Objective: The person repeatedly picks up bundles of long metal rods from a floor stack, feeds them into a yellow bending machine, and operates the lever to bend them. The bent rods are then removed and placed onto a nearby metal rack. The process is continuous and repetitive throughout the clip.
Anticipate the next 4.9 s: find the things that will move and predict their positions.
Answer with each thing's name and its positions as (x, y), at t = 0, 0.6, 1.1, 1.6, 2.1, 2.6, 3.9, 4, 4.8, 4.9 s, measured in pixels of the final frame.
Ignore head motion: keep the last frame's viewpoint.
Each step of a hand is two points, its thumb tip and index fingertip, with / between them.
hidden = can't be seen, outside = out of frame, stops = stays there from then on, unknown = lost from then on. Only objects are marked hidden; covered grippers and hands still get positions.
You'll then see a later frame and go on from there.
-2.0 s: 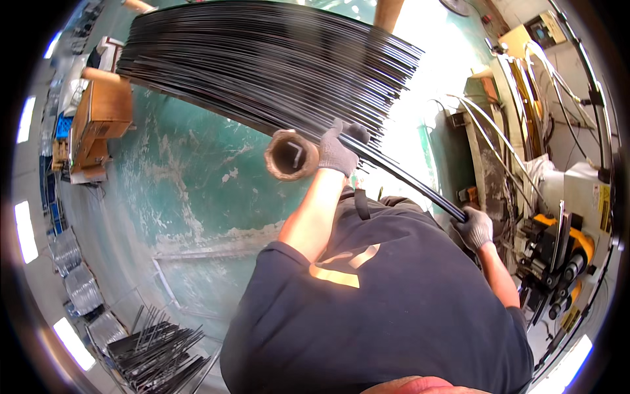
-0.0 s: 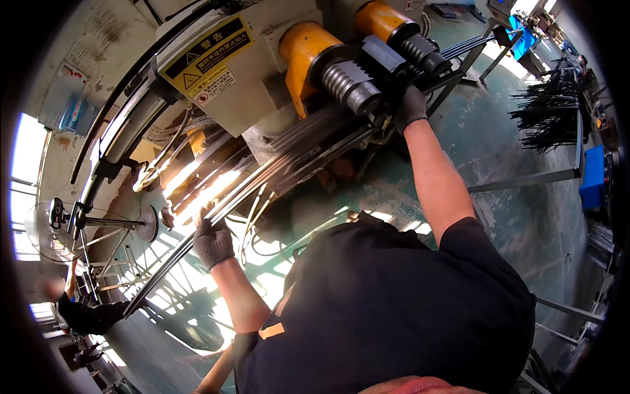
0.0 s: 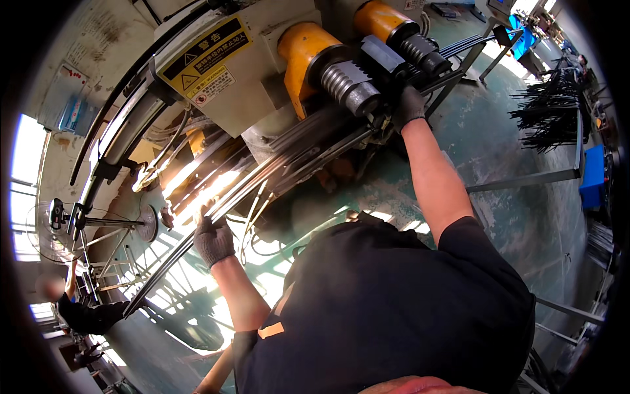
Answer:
bundle of black metal rods: (295, 153) (289, 155) (291, 155) (291, 156) (286, 162) (254, 174) (247, 176) (250, 177) (286, 179) (286, 179)
left hand: (200, 211)/(201, 205) (189, 204)/(193, 197) (231, 177)/(235, 171) (220, 186)/(221, 178) (263, 179)/(251, 177) (158, 267)/(162, 253) (149, 268)/(147, 261) (149, 271)/(148, 266) (166, 288)/(174, 276) (195, 283)/(205, 274)
right hand: (400, 75)/(389, 75) (383, 82)/(392, 93) (389, 81)/(387, 86) (410, 132)/(407, 134) (378, 150)/(376, 150) (389, 171)/(392, 182) (374, 209)/(376, 209) (375, 208)/(376, 207) (371, 217)/(375, 217) (370, 211)/(373, 210)

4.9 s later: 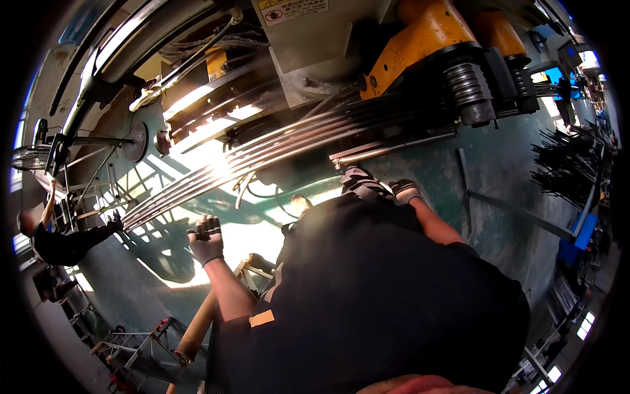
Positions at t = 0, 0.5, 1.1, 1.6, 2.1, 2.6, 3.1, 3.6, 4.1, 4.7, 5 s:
bundle of black metal rods: (310, 131) (310, 131) (310, 131) (310, 131) (310, 131) (335, 35) (386, 55) (392, 13) (411, 54) (411, 45) (403, 39)
left hand: (187, 231)/(200, 221) (287, 215)/(285, 208) (302, 233)/(299, 238) (299, 210)/(298, 212) (285, 184)/(282, 183) unknown
right hand: (390, 189)/(391, 188) (407, 149)/(406, 146) (410, 213)/(412, 212) (406, 184)/(406, 184) (427, 170)/(426, 169) (493, 103)/(485, 95) (476, 72)/(476, 69) (474, 66)/(469, 60) (485, 69)/(482, 66) (472, 72)/(465, 69) (461, 78)/(454, 74)

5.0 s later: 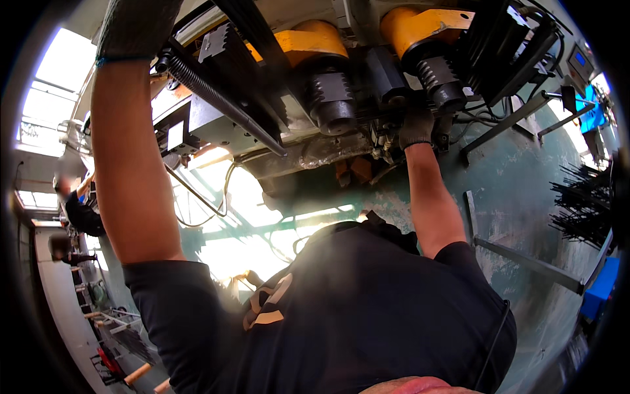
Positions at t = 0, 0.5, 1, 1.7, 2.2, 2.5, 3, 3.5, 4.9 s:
bundle of black metal rods: (281, 74) (288, 80) (287, 77) (316, 329) (343, 378) outside outside outside hidden
left hand: outside outside outside outside outside outside outside (448, 392)/(441, 392) (277, 388)/(278, 386)
right hand: (406, 98)/(400, 96) (406, 105)/(397, 100) (397, 112)/(399, 99) (331, 159)/(331, 154) (254, 339)/(251, 331) outside unknown

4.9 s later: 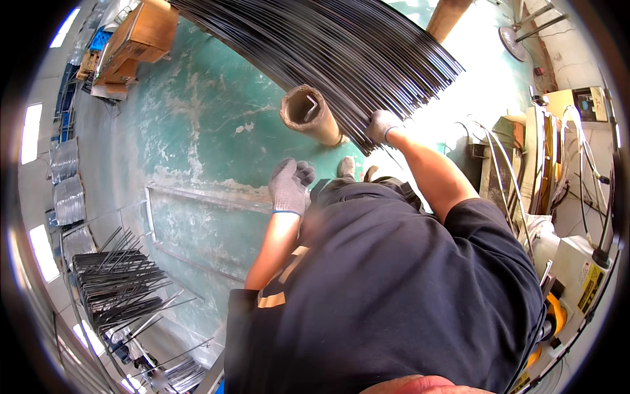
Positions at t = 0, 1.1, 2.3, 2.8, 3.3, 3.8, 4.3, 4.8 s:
bundle of black metal rods: hidden (397, 176) (508, 247) (525, 248) (530, 257) (528, 254) (529, 253) (537, 260)
left hand: (291, 161)/(293, 160) (369, 114)/(375, 116) (577, 170)/(578, 175) (573, 147)/(574, 155) (573, 204)/(570, 206) (577, 191)/(576, 198) (570, 217)/(569, 222) (568, 227)/(565, 230)
right hand: (369, 130)/(375, 127) (454, 264)/(462, 268) (487, 337)/(488, 334) (501, 350)/(500, 348) (509, 347)/(512, 341) (505, 330)/(499, 330) (502, 346)/(504, 337) (483, 332)/(479, 327)

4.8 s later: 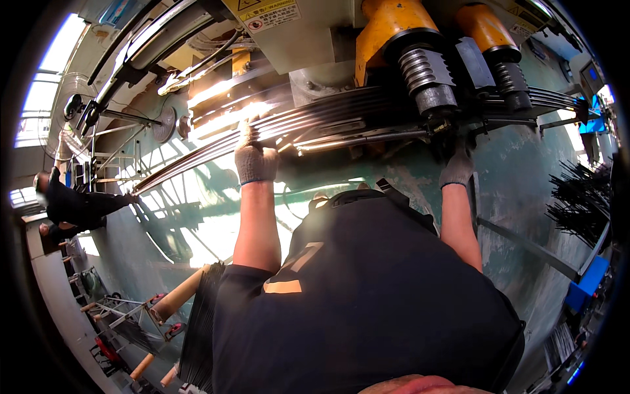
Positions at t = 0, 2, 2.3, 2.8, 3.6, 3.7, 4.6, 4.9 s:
bundle of black metal rods: (325, 110) (148, 180) (152, 178) (199, 152) (332, 97) (332, 97) (332, 97) (354, 95)
left hand: (241, 121)/(252, 114) (152, 178)/(150, 174) (151, 177)/(150, 172) (135, 182)/(137, 171) (247, 179)/(256, 175) (254, 175)/(262, 172) (245, 165)/(252, 168) (204, 150)/(213, 139)
right hand: (462, 139)/(458, 138) (377, 186)/(376, 194) (379, 185)/(377, 192) (382, 197)/(382, 203) (411, 166)/(411, 162) (414, 162)/(414, 156) (434, 175)/(436, 174) (475, 114)/(475, 108)

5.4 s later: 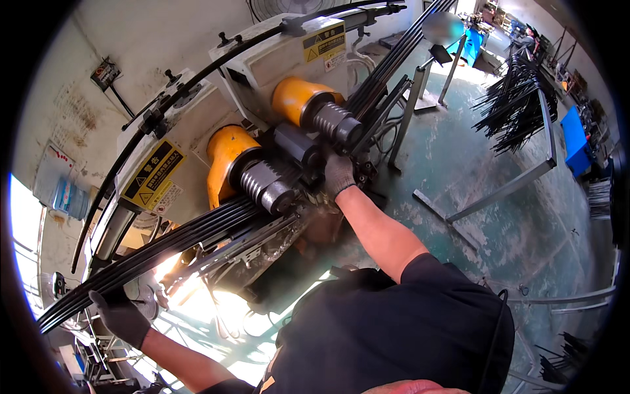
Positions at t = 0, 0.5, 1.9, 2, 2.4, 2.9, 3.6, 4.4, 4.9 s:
bundle of black metal rods: (217, 221) (214, 193) (222, 153) (223, 149) (215, 153) (221, 175) (217, 162) (228, 188) (309, 267)
left hand: (91, 292)/(97, 274) (94, 146)/(94, 139) (193, 51)/(181, 68) (201, 12)/(183, 42) (173, 38)/(168, 47) (157, 74)/(159, 59) (163, 59)/(146, 62) (137, 66)/(129, 68) (123, 367)/(119, 365)
right hand: (323, 142)/(323, 140) (312, 143)/(317, 135) (319, 137)/(317, 136) (323, 135)/(317, 138) (316, 139)/(314, 139) (324, 155)/(321, 148) (321, 144)/(317, 141) (321, 147)/(315, 146) (335, 170)/(329, 172)

